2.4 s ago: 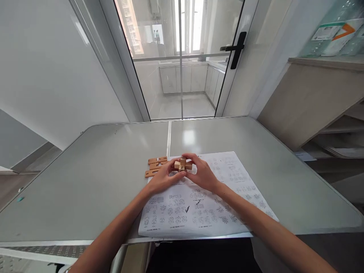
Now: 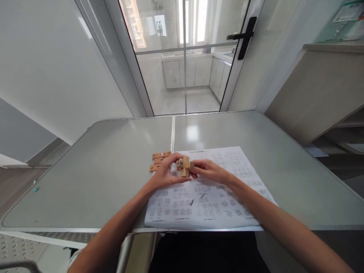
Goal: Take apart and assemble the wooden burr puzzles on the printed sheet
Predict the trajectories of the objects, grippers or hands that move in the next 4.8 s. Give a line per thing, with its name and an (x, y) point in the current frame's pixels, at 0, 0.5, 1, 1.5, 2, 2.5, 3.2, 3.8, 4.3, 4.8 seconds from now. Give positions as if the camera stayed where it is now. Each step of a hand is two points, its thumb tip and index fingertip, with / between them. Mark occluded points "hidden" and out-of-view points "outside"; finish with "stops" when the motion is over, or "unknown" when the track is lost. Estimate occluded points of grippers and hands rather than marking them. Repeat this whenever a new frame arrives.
light notched wooden block: (185, 167) (183, 164) (184, 166) (185, 170) (181, 162) (177, 156) hidden hidden hidden hidden
light notched wooden block: (181, 165) (181, 162) (182, 165) (182, 168) (180, 163) (192, 148) (183, 160) (182, 160) (183, 163) (182, 159)
light notched wooden block: (190, 165) (189, 160) (191, 163) (194, 168) (192, 161) (196, 147) hidden hidden (190, 162) (188, 164)
left hand: (191, 180)/(189, 162) (191, 173)/(187, 160) (192, 179)/(191, 159) (193, 185)/(194, 159) (188, 175)/(187, 153) (185, 163)/(176, 152) (186, 164)/(187, 155) (187, 164)/(185, 162) (186, 165)/(186, 161) (185, 162)/(184, 161)
right hand: (191, 169)/(190, 176) (190, 165)/(191, 174) (191, 163)/(193, 179) (190, 168)/(194, 180) (190, 164)/(193, 175) (198, 149)/(197, 160) (189, 160)/(191, 167) (189, 162)/(195, 171) (189, 162)/(194, 169) (188, 163)/(193, 172)

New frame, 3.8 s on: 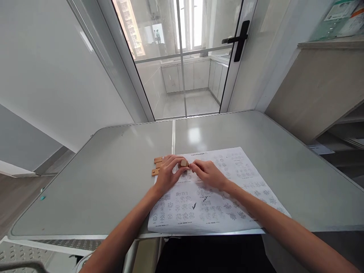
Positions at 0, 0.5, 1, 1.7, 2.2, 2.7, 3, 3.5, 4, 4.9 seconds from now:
light notched wooden block: hidden hidden hidden (178, 171) (178, 171) (180, 167) (181, 164) (180, 163) (183, 165) (175, 164)
light notched wooden block: hidden (190, 165) (189, 167) (188, 171) (189, 158) (190, 163) (190, 166) (189, 164) (191, 165) (183, 162)
left hand: (188, 167)/(186, 165) (188, 168)/(187, 164) (187, 165)/(186, 164) (178, 155)/(176, 164) (177, 158)/(173, 166) (178, 158)/(176, 167) (185, 165)/(181, 162) (180, 163)/(179, 159) (176, 159)/(175, 158) (186, 169)/(183, 157)
right hand: (190, 165)/(197, 174) (190, 165)/(196, 172) (189, 166)/(195, 175) (189, 175)/(185, 172) (194, 162)/(193, 159) (192, 168)/(193, 164) (191, 170)/(190, 166) (192, 170)/(191, 166) (192, 170)/(190, 167) (193, 169)/(187, 171)

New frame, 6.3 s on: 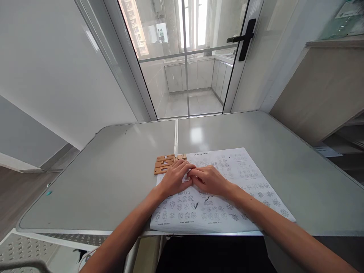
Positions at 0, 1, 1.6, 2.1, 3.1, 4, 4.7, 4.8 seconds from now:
flat brown notched wooden slat: (165, 159) (165, 159) (165, 159) (169, 158) (162, 181) (164, 181) (180, 191) (185, 189)
flat brown notched wooden slat: (164, 164) (164, 164) (164, 164) (170, 163) (161, 189) (164, 188) (182, 200) (188, 197)
flat brown wooden slat with oval slot: (163, 170) (163, 170) (163, 170) (167, 169) (157, 199) (162, 197) (180, 212) (186, 208)
left hand: (192, 176)/(195, 170) (192, 177)/(196, 170) (172, 180)/(168, 144) (173, 172)/(173, 153) (163, 202)/(166, 176) (167, 202)/(168, 177) (190, 221)/(187, 186) (198, 218)/(192, 183)
right hand: (193, 176)/(192, 181) (193, 176)/(192, 181) (193, 177)/(187, 180) (193, 176)/(187, 179) (192, 179)/(187, 182) (191, 222)/(182, 198) (197, 207)/(191, 185) (199, 203)/(194, 184)

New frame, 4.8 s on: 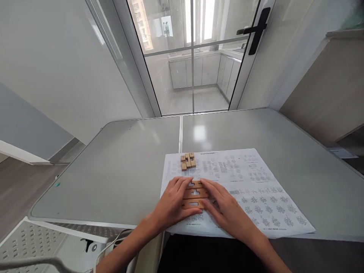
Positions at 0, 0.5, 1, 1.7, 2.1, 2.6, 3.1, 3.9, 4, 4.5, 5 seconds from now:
flat brown notched wooden slat: (193, 185) (194, 183) (191, 182) (183, 177) (194, 185) (194, 191) (204, 188) (192, 184) (187, 182) (178, 182) (186, 193)
flat brown notched wooden slat: (195, 193) (200, 192) (199, 189) (199, 189) (199, 189) (199, 189) (199, 189) (199, 189) (199, 189) (197, 189) (205, 179)
flat brown wooden slat with oval slot: (194, 204) (199, 202) (199, 203) (200, 199) (210, 178) (203, 179) (197, 187) (189, 189) (184, 186) (175, 185) (182, 192)
left hand: (202, 214)/(197, 179) (186, 187)/(188, 178) (186, 184)/(188, 186) (176, 181)/(179, 182) (186, 188)/(190, 195) (192, 191)/(193, 200) (198, 193)/(199, 196) (186, 187)/(187, 191) (182, 184)/(182, 189) (173, 183)/(173, 186) (178, 189)/(180, 194)
right hand: (204, 200)/(200, 180) (204, 201)/(205, 181) (203, 206)/(202, 199) (207, 201)/(206, 204) (216, 187)/(205, 183) (211, 198)/(206, 175) (205, 206)/(199, 182) (214, 205)/(219, 182) (216, 200)/(214, 184) (203, 192)/(200, 188) (214, 181)/(209, 183)

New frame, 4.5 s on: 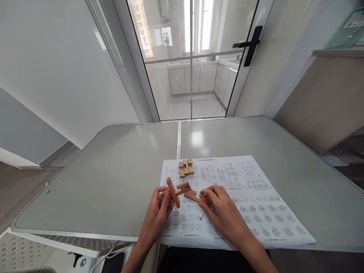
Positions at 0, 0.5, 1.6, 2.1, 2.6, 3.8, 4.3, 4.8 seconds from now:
flat brown notched wooden slat: (177, 190) (185, 202) (194, 216) (195, 215) (195, 217) (191, 224) (211, 204) (251, 163)
flat brown notched wooden slat: (196, 197) (205, 188) (191, 213) (189, 217) (188, 221) (184, 229) (205, 203) (249, 167)
flat brown wooden slat with oval slot: (173, 193) (181, 201) (188, 209) (193, 208) (193, 211) (192, 219) (209, 196) (256, 163)
left hand: (171, 192)/(171, 194) (176, 198)/(179, 203) (184, 207)/(188, 212) (183, 207)/(187, 210) (185, 208)/(188, 214) (182, 208)/(181, 214) (176, 197)/(181, 199) (186, 203)/(187, 208)
right hand: (202, 201)/(199, 196) (214, 189)/(209, 192) (194, 190)/(190, 203) (189, 194)/(188, 202) (192, 198)/(191, 205) (189, 207)/(188, 217) (214, 190)/(212, 197) (253, 169)/(255, 165)

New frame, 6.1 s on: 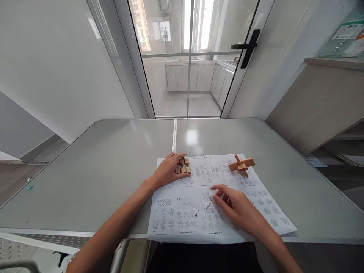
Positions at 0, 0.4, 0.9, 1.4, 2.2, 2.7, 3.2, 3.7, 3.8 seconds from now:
light notched wooden block: (179, 167) (180, 168) (182, 163) (181, 160) (186, 170) (187, 171) (186, 174) (187, 170) (190, 166)
light notched wooden block: (183, 166) (185, 168) (189, 172) (189, 172) (189, 172) (189, 172) (191, 180) (191, 174) (192, 170)
light notched wooden block: (188, 165) (190, 168) (194, 157) (192, 159) (191, 167) (191, 169) (191, 172) (195, 168) (198, 166)
left hand: (190, 176)/(188, 156) (186, 181)/(184, 162) (187, 175)/(184, 155) (186, 167)/(184, 152) (186, 177)/(191, 163) (184, 179)/(192, 167) (185, 182)/(193, 169) (187, 173)/(195, 164) (189, 167)/(197, 165)
right hand: (214, 195)/(209, 192) (191, 178)/(190, 161) (192, 167)/(194, 151) (191, 170)/(189, 151) (190, 177)/(184, 157) (189, 180)/(183, 161) (186, 187)/(180, 164) (186, 181)/(183, 160) (188, 175)/(186, 157)

